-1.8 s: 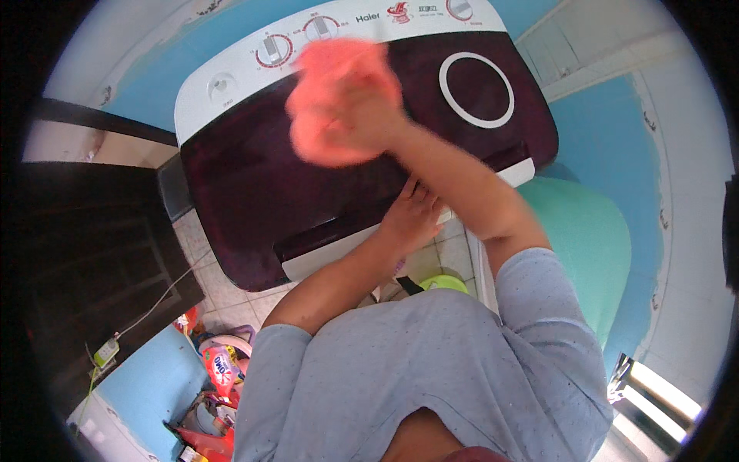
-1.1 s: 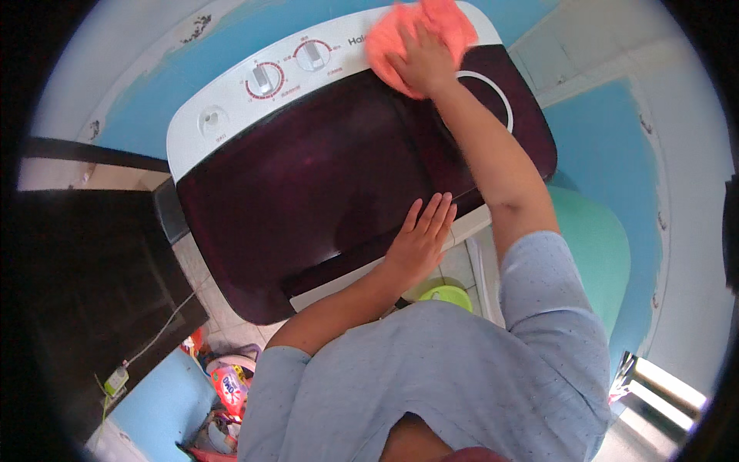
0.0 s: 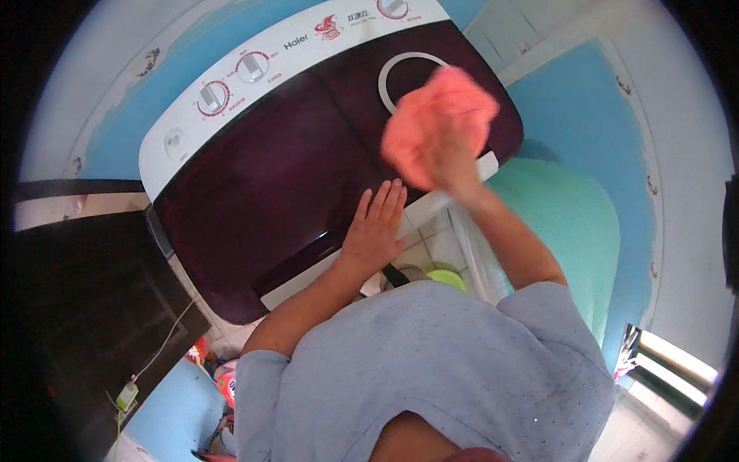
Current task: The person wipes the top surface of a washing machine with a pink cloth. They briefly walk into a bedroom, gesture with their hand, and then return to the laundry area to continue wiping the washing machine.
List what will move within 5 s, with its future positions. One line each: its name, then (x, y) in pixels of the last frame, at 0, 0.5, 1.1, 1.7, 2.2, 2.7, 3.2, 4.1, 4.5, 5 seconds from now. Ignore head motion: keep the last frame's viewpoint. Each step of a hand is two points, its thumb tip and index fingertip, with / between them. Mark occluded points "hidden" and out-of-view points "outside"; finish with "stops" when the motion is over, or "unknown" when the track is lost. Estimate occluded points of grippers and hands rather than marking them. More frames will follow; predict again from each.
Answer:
pink cloth: (439, 127) (488, 106) (452, 155) (450, 185) (419, 67) (306, 165) (306, 161) (170, 161) (193, 123) (206, 102)
left hand: (405, 239)/(402, 191) (405, 235)/(402, 186) (404, 235)/(399, 181) (400, 229)/(399, 179) (408, 231)/(406, 188) (409, 229)/(409, 187) (349, 151)/(329, 119) (175, 137)/(159, 122) (211, 103)/(196, 83) (220, 98)/(215, 72)
right hand: (424, 142)/(424, 115) (463, 112)/(473, 91) (432, 184)/(438, 178) (440, 193)/(470, 174) (387, 74)/(395, 55) (395, 156)/(397, 123) (416, 152)/(431, 123) stops

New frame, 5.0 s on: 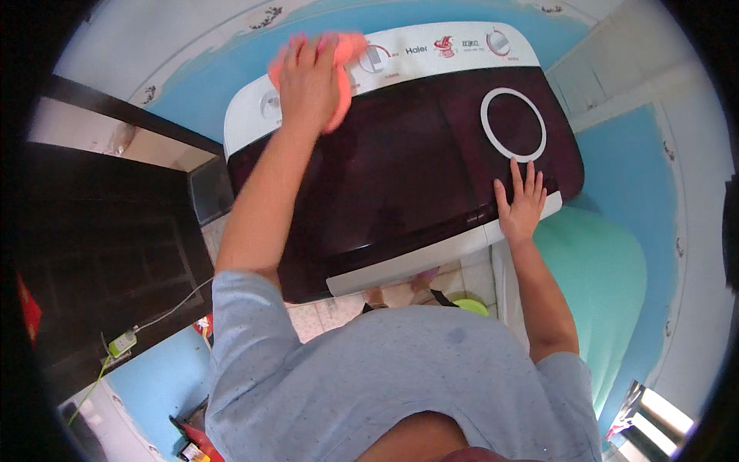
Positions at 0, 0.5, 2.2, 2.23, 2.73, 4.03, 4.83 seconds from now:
pink cloth: (319, 76) (353, 122) (385, 85) (386, 88) (369, 99) (265, 95) (236, 147)
left hand: (334, 77)/(336, 52) (386, 150)/(390, 122) (400, 77)/(395, 50) (398, 80)/(394, 54) (360, 56)/(366, 42) (283, 77)/(283, 61) (258, 146)/(237, 131)

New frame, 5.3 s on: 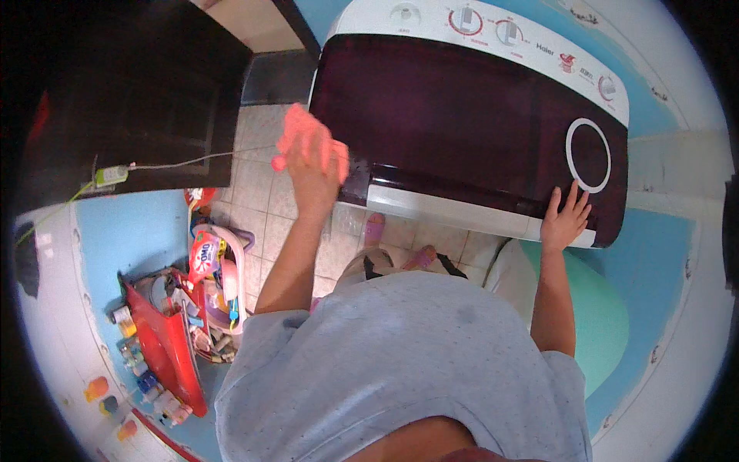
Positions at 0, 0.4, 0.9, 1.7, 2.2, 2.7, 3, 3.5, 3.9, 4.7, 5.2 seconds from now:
pink cloth: (309, 143) (377, 150) (421, 127) (532, 93) (563, 135) (601, 157) (537, 84) (521, 76) (548, 80) (492, 162) (521, 153)
left hand: (338, 154)/(325, 129) (408, 181)/(403, 155) (451, 163)/(457, 132) (544, 133)/(554, 112) (554, 173)/(575, 161) (589, 179)/(598, 178) (541, 118)/(555, 106) (534, 109)/(546, 92) (555, 112)/(567, 99) (482, 226)/(510, 195) (526, 216)/(550, 200)

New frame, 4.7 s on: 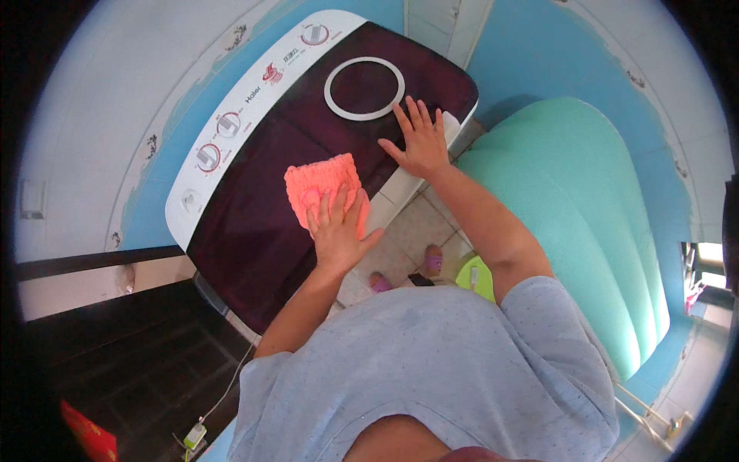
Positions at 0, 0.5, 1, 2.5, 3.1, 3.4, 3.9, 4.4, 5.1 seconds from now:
pink cloth: (327, 194) (326, 166) (320, 179) (406, 130) (434, 177) (445, 160) (376, 236) (378, 238) (413, 198)
left hand: (379, 231)/(361, 193) (390, 186)/(386, 154) (397, 212)/(398, 179) (398, 202)/(368, 163) (392, 210)/(386, 169) (391, 206)/(389, 169) (387, 202)/(389, 163) (384, 203)/(392, 163) (381, 208)/(392, 166)
right hand: (384, 140)/(396, 104) (389, 135)/(397, 103) (326, 192)/(308, 175) (420, 154)/(412, 133) (424, 192)/(425, 177) (410, 169)/(413, 157) (357, 240)/(366, 235) (351, 231)/(362, 230) (389, 194)/(401, 193)

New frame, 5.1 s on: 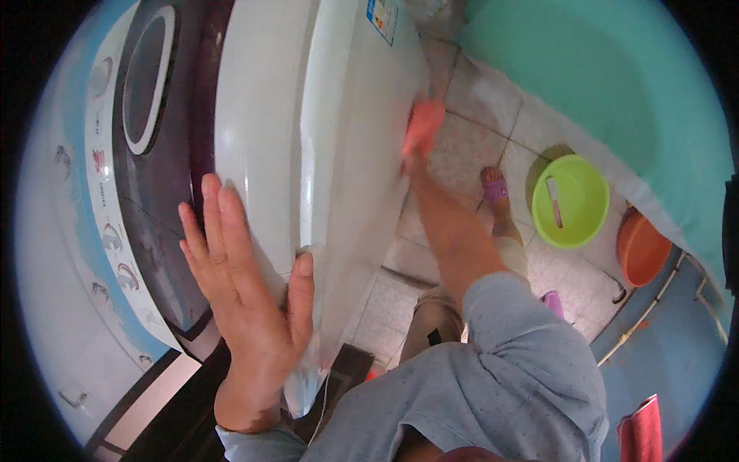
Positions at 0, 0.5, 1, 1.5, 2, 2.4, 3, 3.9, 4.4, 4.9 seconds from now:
pink cloth: (423, 129) (444, 34) outside (218, 179) (189, 100) (136, 150) (170, 0) (195, 235) (217, 261) (205, 270)
left hand: (296, 256)/(227, 184) (336, 244)/(276, 176) (355, 234)/(301, 163) (361, 223)/(317, 156) (368, 221)/(312, 150) (369, 235)/(319, 163) (372, 236)/(322, 166) (353, 229)/(332, 156) (358, 206)/(315, 137) (193, 254)/(165, 250)
right hand: (385, 142)/(404, 130) (384, 104)/(411, 60) (213, 16)/outside (222, 200)/(193, 200) (189, 161)/(159, 145) (137, 205)/(119, 199) (148, 21)/(140, 18) (213, 290)/(200, 292) unknown

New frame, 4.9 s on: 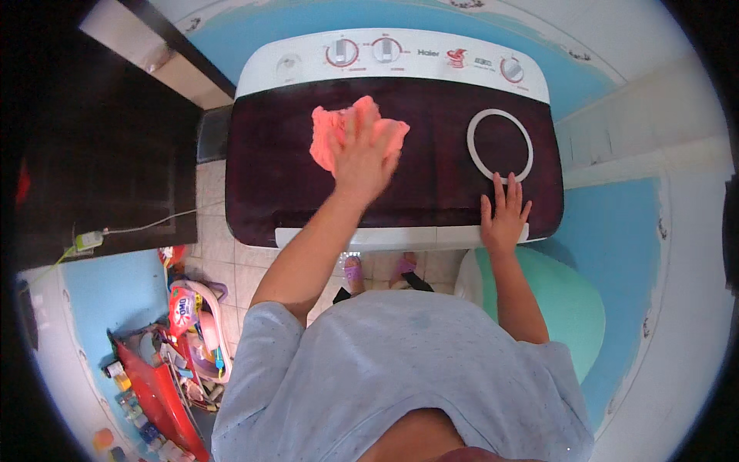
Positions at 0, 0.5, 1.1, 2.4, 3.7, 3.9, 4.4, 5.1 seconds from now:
pink cloth: (356, 136) (389, 170) (242, 152) (255, 216) (255, 69) (262, 63) (297, 97) (318, 114)
left hand: (394, 154)/(392, 126) (416, 184)/(413, 169) (262, 153)/(253, 139) (255, 221)/(246, 213) (262, 59)/(262, 49) (274, 57)/(274, 40) (321, 100)/(320, 76) (337, 116)/(343, 96)
right hand: (485, 197)/(497, 175) (487, 197)/(499, 174) (492, 196)/(503, 173) (500, 193)/(509, 170) (500, 203)/(510, 180) (499, 203)/(511, 180) (494, 204)/(506, 180) (489, 205)/(501, 180)

